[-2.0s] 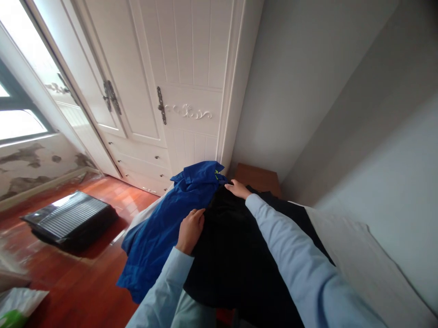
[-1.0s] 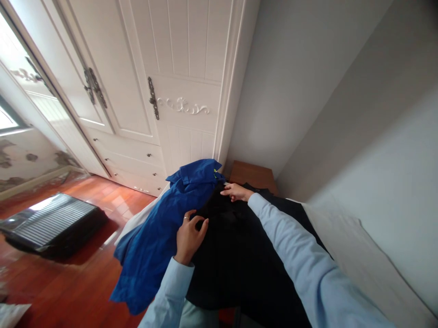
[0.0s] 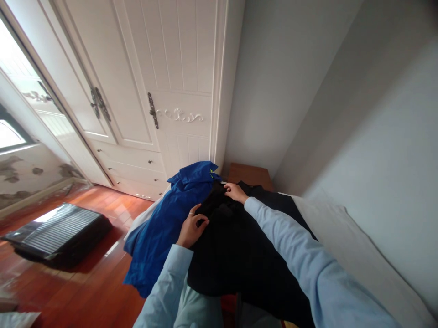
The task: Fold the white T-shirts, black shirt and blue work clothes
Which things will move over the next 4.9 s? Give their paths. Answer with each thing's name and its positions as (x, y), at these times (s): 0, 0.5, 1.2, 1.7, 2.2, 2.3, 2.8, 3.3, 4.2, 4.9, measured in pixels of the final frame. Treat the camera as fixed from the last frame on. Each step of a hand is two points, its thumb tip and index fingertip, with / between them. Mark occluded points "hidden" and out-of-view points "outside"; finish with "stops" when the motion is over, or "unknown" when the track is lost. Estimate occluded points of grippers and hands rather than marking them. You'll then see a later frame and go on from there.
black shirt: (243, 241) (243, 245) (244, 245) (246, 245) (243, 246) (243, 246) (245, 246) (244, 244) (251, 247) (251, 247)
left hand: (206, 221)/(207, 221) (224, 223)/(222, 211) (230, 229)/(230, 215) (227, 232)/(222, 213) (226, 233)/(229, 225) (226, 233)/(229, 225) (226, 233)/(229, 225) (227, 232)/(229, 224) (227, 232)/(230, 225) (184, 270)/(186, 268)
right hand: (225, 196)/(222, 189) (226, 200)/(228, 198) (227, 198)/(226, 189) (234, 204)/(235, 194) (233, 198)/(231, 196) (232, 197)/(230, 195) (235, 204)/(227, 200) (239, 190)/(234, 189) (240, 218)/(238, 212) outside/(317, 324)

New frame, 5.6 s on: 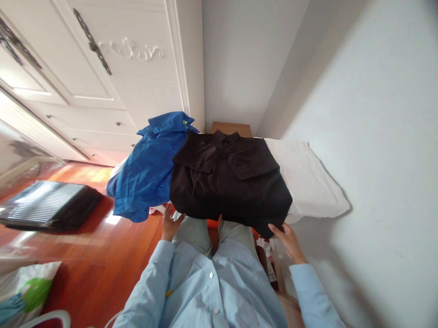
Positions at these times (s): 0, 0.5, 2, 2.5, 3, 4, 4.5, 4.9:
black shirt: (226, 182) (224, 195) hidden hidden (228, 159) (227, 157) stops
left hand: (184, 213)/(175, 204) (171, 216)/(173, 216) unknown
right hand: (269, 224)/(270, 221) (275, 237)/(274, 232) unknown

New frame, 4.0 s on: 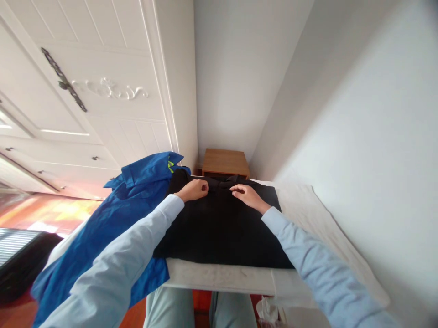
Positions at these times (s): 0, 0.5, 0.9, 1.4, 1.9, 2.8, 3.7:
black shirt: (222, 223) (223, 221) (223, 221) (223, 221) (217, 217) (222, 244) (234, 243)
left hand: (205, 192)/(207, 193) (212, 190)/(213, 178) (204, 213)/(203, 199) (210, 246)/(213, 217) (247, 261)/(250, 255) (149, 291)/(140, 283) (155, 230)/(155, 226)
right hand: (233, 192)/(229, 191) (233, 189)/(227, 180) (255, 233)/(251, 220) (269, 267)/(265, 248) (262, 307)/(259, 301) (299, 233)/(293, 237) (295, 203)/(294, 202)

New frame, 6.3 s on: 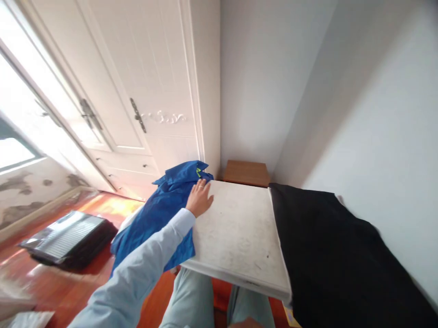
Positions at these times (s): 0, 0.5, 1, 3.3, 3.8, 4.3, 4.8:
bright blue work shirt with reflective stripe: (161, 210) (153, 227) (183, 248) (224, 246) (229, 247) (227, 248) (229, 251)
left hand: (212, 196)/(211, 184) (175, 182)/(172, 191) (216, 294)/(226, 261) (127, 170)/(126, 176) (153, 186)/(144, 185) (228, 221)/(229, 205) (247, 224)/(250, 209)

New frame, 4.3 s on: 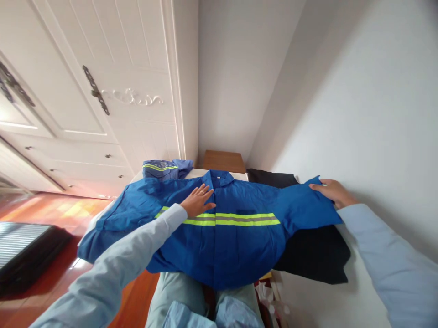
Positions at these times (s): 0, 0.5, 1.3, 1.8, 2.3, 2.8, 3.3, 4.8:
bright blue work shirt with reflective stripe: (215, 228) (216, 230) (214, 232) (213, 233) (213, 233) (213, 233) (213, 233) (219, 237)
left hand: (214, 204)/(214, 190) (230, 206)/(232, 193) (229, 198)/(232, 196) (225, 197)/(227, 189) (227, 198)/(228, 185) (228, 199)/(233, 196) (225, 200)/(229, 196) (160, 221)/(167, 195)
right hand: (308, 185)/(313, 184) (252, 221)/(249, 203) (239, 194)/(242, 183) (239, 193)/(244, 186) (239, 193)/(244, 186) (240, 193)/(244, 185) (238, 197)/(228, 193) (240, 196)/(229, 192)

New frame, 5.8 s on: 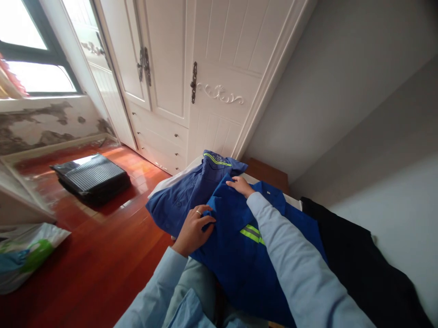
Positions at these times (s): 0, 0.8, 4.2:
bright blue work shirt with reflective stripe: (250, 253) (244, 252) (234, 266)
left hand: (211, 222)/(216, 223) (214, 222)/(218, 213) (189, 300)/(180, 295)
right hand: (225, 180)/(227, 181) (219, 189)/(218, 180) outside

